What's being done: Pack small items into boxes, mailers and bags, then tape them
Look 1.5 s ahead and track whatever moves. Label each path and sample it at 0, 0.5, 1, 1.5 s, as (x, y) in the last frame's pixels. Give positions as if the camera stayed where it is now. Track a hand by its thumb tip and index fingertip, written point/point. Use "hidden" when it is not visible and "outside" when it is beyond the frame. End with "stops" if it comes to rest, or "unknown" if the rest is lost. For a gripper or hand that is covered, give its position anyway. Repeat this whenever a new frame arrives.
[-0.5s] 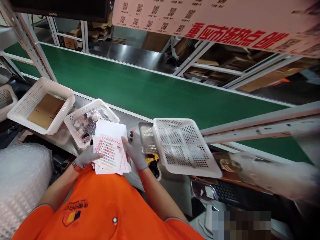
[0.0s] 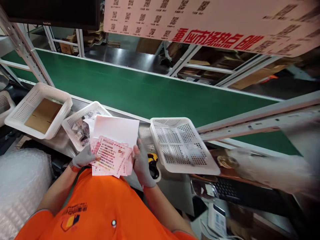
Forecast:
left hand: (101, 160)/(105, 146) (102, 161)/(106, 147) (101, 162)/(105, 151) (103, 148)/(104, 136)
right hand: (134, 144)/(133, 137) (125, 153)/(119, 148) (126, 144)/(122, 137) (125, 147)/(123, 141)

